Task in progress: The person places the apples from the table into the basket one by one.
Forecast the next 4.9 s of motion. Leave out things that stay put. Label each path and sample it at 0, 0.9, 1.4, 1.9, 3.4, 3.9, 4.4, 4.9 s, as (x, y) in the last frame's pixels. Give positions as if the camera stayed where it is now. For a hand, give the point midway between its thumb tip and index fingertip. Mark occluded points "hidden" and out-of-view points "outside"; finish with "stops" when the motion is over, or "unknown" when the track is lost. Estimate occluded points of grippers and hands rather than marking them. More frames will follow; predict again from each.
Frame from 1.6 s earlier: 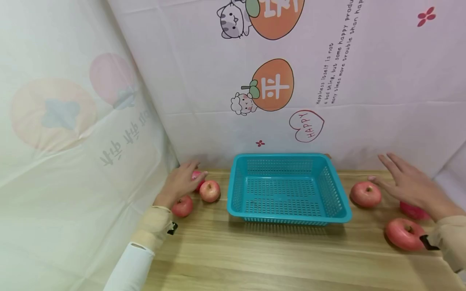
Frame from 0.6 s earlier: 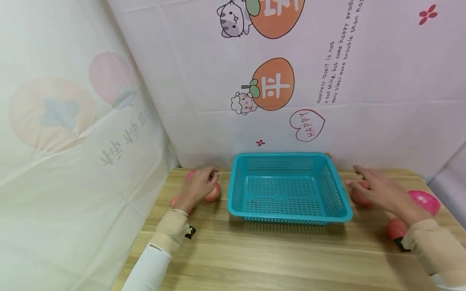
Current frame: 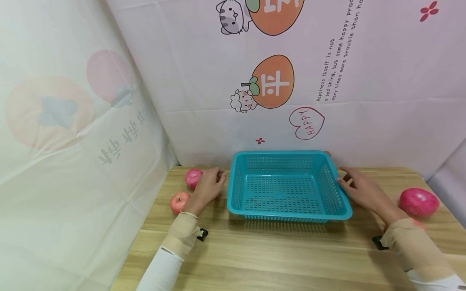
teal plastic basket: (288, 185) (287, 185) (287, 185) (288, 185) (286, 199) (285, 202) stops
left hand: (230, 174) (239, 176) (239, 176) (239, 177) (235, 189) stops
right hand: (343, 174) (338, 175) (339, 174) (339, 174) (341, 186) (341, 189) stops

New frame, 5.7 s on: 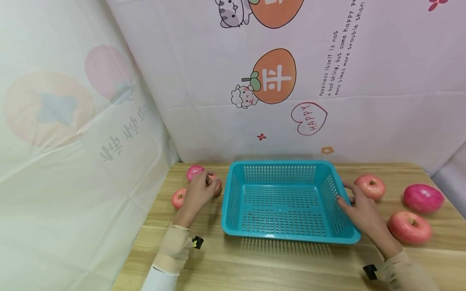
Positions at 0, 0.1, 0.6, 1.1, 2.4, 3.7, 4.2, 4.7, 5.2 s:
red-yellow apple: (212, 185) (212, 185) (212, 185) (212, 185) (212, 185) (211, 179) (209, 175) (210, 170) (215, 165)
left hand: (221, 176) (220, 176) (218, 176) (219, 177) (223, 180) (222, 179) (221, 174) (222, 171) (225, 164)

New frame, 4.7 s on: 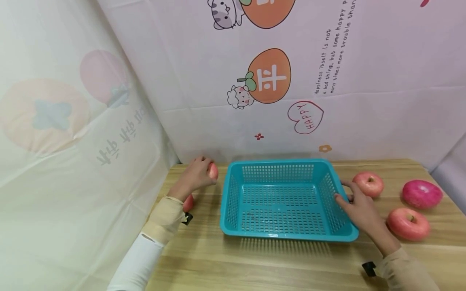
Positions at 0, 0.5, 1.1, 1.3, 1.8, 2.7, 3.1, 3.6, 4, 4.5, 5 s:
red-yellow apple: (208, 171) (213, 166) (221, 164) (224, 164) (232, 163) (250, 166) (261, 168) (275, 172) (285, 179) (296, 188) (304, 194)
left hand: (219, 172) (223, 165) (232, 163) (235, 164) (243, 163) (261, 167) (272, 170) (285, 175) (296, 182) (306, 191) (314, 198)

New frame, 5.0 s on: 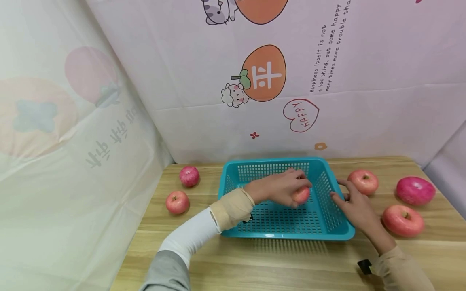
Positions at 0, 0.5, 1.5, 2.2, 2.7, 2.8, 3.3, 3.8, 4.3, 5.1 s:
red-yellow apple: (300, 193) (306, 204) (312, 219) (312, 220) (309, 218) stops
left hand: (310, 197) (315, 208) (321, 223) (323, 226) (324, 220) (324, 218) (315, 206) (301, 187) (283, 175) (255, 169)

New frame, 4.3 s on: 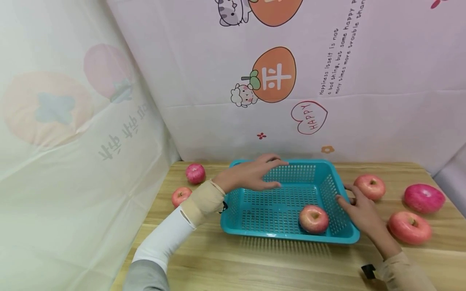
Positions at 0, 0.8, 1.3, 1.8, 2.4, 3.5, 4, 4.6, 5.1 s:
left hand: (289, 176) (262, 168) (249, 168) (238, 169) (228, 171) (210, 178) (201, 181) (197, 188) (196, 193)

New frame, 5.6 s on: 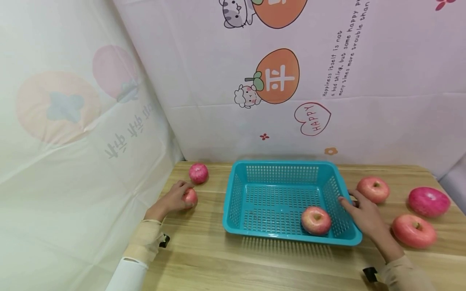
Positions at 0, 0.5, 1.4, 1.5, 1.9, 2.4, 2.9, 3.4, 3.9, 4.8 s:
red apple: (187, 198) (187, 198) (187, 198) (186, 198) (186, 196) (186, 194) (185, 194) (183, 192) (184, 189) (186, 184)
left hand: (198, 195) (197, 196) (197, 196) (197, 196) (197, 195) (196, 193) (194, 193) (192, 190) (194, 187) (197, 183)

